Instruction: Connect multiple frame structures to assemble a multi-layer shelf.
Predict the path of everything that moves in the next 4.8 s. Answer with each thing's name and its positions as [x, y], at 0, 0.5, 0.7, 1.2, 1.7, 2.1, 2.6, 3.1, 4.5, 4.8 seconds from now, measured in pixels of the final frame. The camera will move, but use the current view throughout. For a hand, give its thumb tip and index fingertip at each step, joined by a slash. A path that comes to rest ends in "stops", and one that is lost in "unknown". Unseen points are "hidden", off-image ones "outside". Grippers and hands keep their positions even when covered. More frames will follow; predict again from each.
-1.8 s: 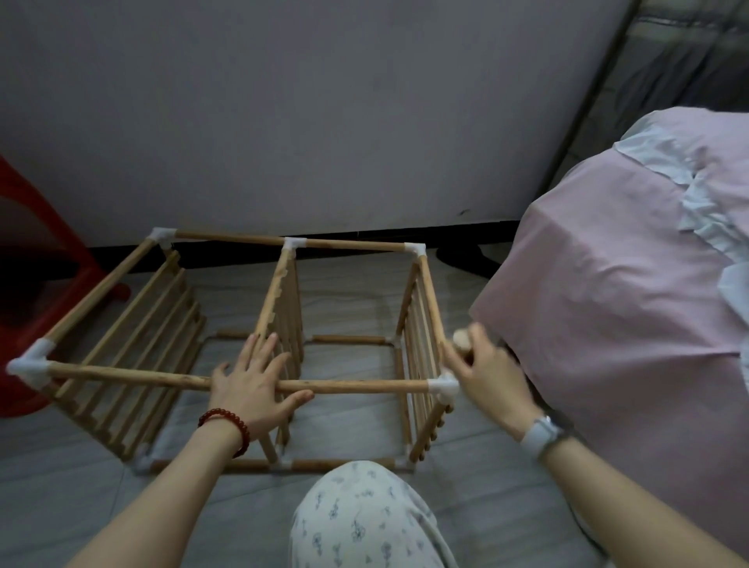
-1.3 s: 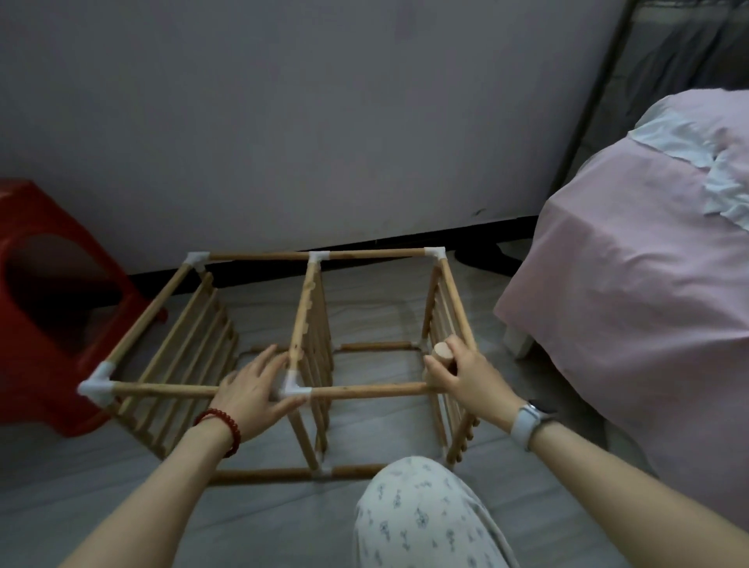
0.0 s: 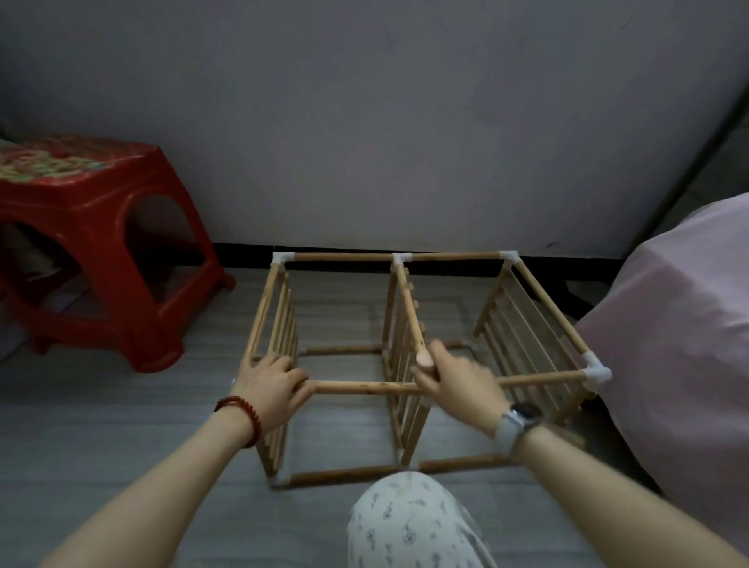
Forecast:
wooden slatted shelf with white connectors: [405, 351] [404, 358] [400, 354] [394, 355] [394, 355] [394, 355] [394, 355] [393, 352] [384, 319] [385, 317]
small wooden mallet: [427, 362] [434, 313] [415, 365] [222, 283] [230, 366] [217, 384] [231, 385] [292, 283] [274, 216] [275, 230]
left hand: [315, 380]/[312, 379] [262, 380]/[254, 347] [261, 379]/[255, 346] [220, 388]/[214, 350] [188, 372]/[179, 346] [166, 378]/[155, 354] [179, 364]/[175, 345] [269, 289]/[268, 273] [278, 277]/[274, 264] [275, 275]/[267, 261]
right hand: [409, 365]/[424, 361] [412, 315]/[430, 315] [394, 366]/[410, 366] [191, 288]/[225, 280] [201, 363]/[227, 351] [201, 384]/[222, 363] [222, 385]/[243, 368] [284, 285]/[304, 277] [268, 216]/[283, 218] [270, 232]/[284, 231]

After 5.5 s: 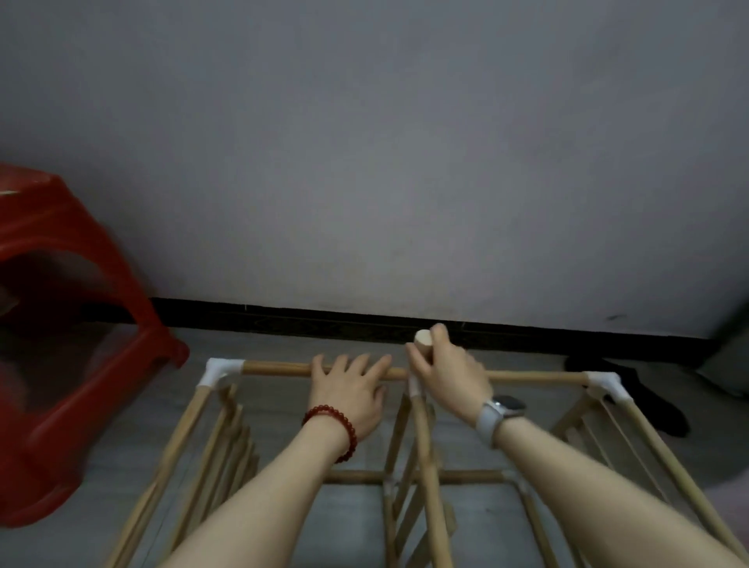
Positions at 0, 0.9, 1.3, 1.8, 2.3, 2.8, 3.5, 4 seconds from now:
wooden slatted shelf with white connectors: [418, 480] [416, 476] [419, 471] [421, 464] [433, 476] [424, 485] outside outside
small wooden mallet: [424, 342] [536, 338] [636, 358] [673, 296] [534, 343] [491, 348] [576, 562] outside
left hand: [386, 379]/[390, 346] [424, 358]/[417, 344] [521, 396]/[515, 351] [521, 403]/[516, 353] [438, 370]/[421, 352] [384, 361]/[374, 371] outside outside
right hand: [403, 344]/[426, 346] [513, 336]/[534, 346] [614, 346]/[636, 359] [652, 295]/[668, 312] [517, 338]/[540, 349] [488, 323]/[493, 345] [569, 531]/[573, 554] outside

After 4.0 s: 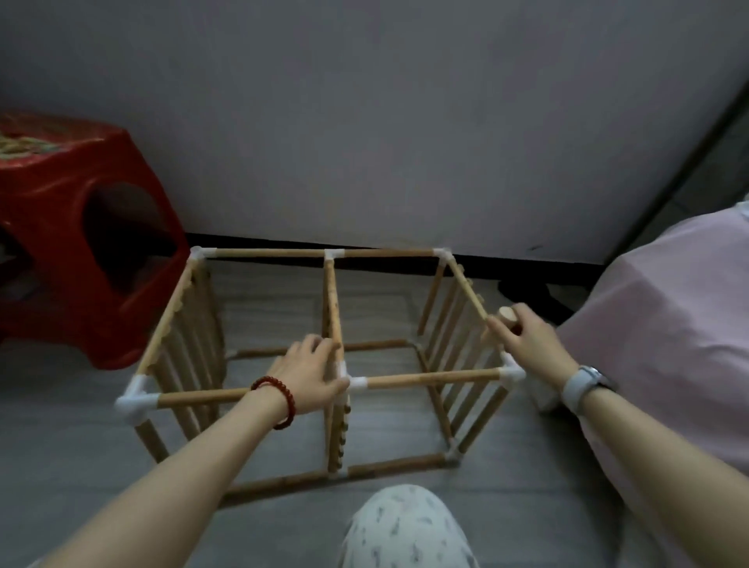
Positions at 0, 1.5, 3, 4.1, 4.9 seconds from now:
wooden slatted shelf with white connectors: [336, 369] [352, 369] [305, 370] [316, 331] [316, 314]
small wooden mallet: [504, 320] [403, 325] [112, 282] [237, 230] [197, 229]
left hand: [350, 374]/[342, 342] [314, 345]/[313, 318] [153, 406]/[159, 385] [194, 264]/[194, 256] [201, 278]/[201, 268]
right hand: [486, 317]/[498, 327] [385, 326]/[402, 326] [71, 310]/[112, 300] [221, 228]/[241, 231] [190, 235]/[204, 230]

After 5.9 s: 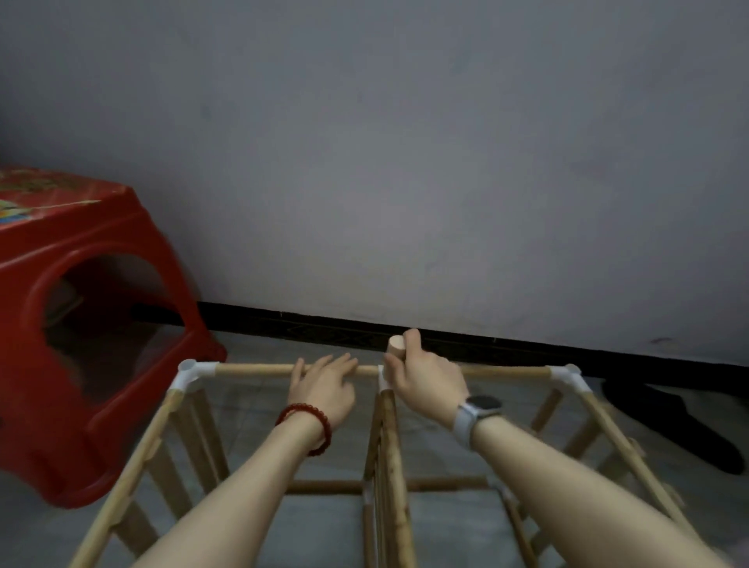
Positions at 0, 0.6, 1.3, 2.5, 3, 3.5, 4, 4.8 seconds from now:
wooden slatted shelf with white connectors: [386, 486] [394, 454] [396, 460] outside outside outside outside outside
small wooden mallet: [398, 347] [565, 365] [610, 365] outside [597, 260] outside hidden hidden
left hand: [346, 372]/[360, 345] [502, 398]/[486, 350] [498, 403]/[489, 351] outside unknown
right hand: [386, 349]/[402, 342] [560, 362]/[573, 361] [603, 358]/[612, 369] outside [571, 233]/[576, 263] unknown

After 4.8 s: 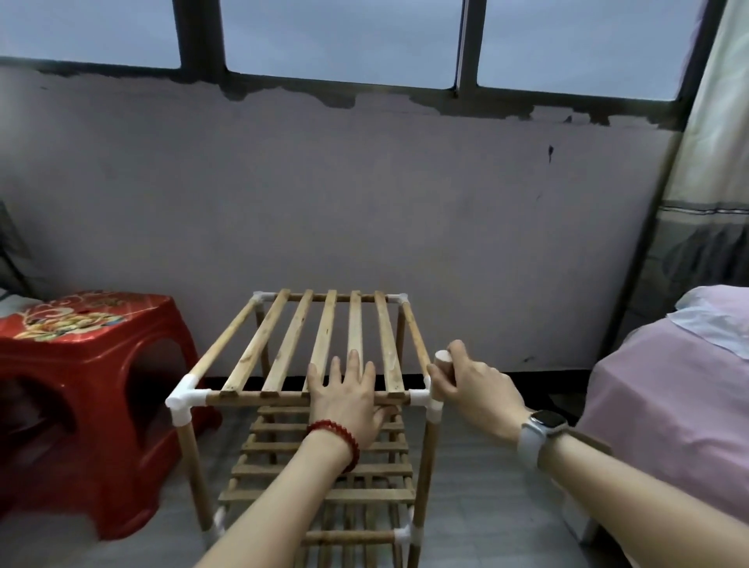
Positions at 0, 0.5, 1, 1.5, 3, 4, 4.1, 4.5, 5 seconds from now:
wooden slatted shelf with white connectors: [322, 439] [327, 442] [343, 448] [375, 447] [391, 450] [381, 465] [377, 465] [365, 463] [365, 460]
small wooden mallet: [444, 362] [371, 369] [436, 359] [492, 329] [486, 386] [386, 277] [331, 391] [346, 394] [387, 361]
left hand: [387, 396]/[371, 348] [255, 350]/[253, 351] [329, 423]/[311, 425] [482, 431]/[452, 404] [338, 379]/[321, 357] [355, 466]/[335, 358] [347, 464]/[331, 366] [328, 462]/[325, 370] [345, 468]/[334, 386]
right hand: [428, 367]/[448, 369] [354, 372]/[369, 367] [426, 354]/[440, 352] [478, 319]/[485, 326] [468, 389]/[475, 381] [376, 272]/[390, 272] [316, 370]/[338, 359] [321, 415]/[339, 401] [375, 345]/[381, 350]

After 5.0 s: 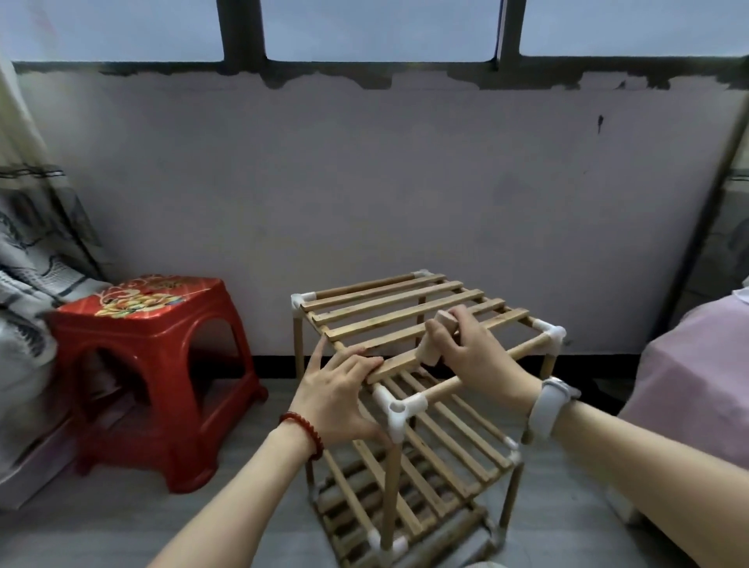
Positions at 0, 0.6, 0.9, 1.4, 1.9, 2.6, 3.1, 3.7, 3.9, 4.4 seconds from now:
wooden slatted shelf with white connectors: [415, 427] [423, 414] [431, 412] [431, 412] [423, 436] [423, 428] [423, 439] [423, 433] [419, 430] [410, 418]
small wooden mallet: [438, 334] [571, 328] [528, 325] [494, 324] [381, 272] [390, 227] [359, 353] [434, 283] [409, 312] [542, 279]
left hand: [398, 433]/[384, 359] [524, 396]/[495, 362] [427, 351]/[411, 325] [403, 373]/[387, 353] [378, 422]/[356, 341] [368, 435]/[350, 344] [370, 435]/[343, 346] [371, 432]/[348, 348] [358, 416]/[349, 350] [366, 375]/[353, 324]
right hand: [426, 318]/[431, 324] [567, 305]/[566, 320] [521, 303]/[519, 316] [481, 326]/[495, 319] [362, 260]/[380, 261] [380, 215]/[397, 226] [338, 360]/[363, 355] [411, 293]/[431, 296] [390, 313]/[409, 310] [525, 284]/[545, 287]

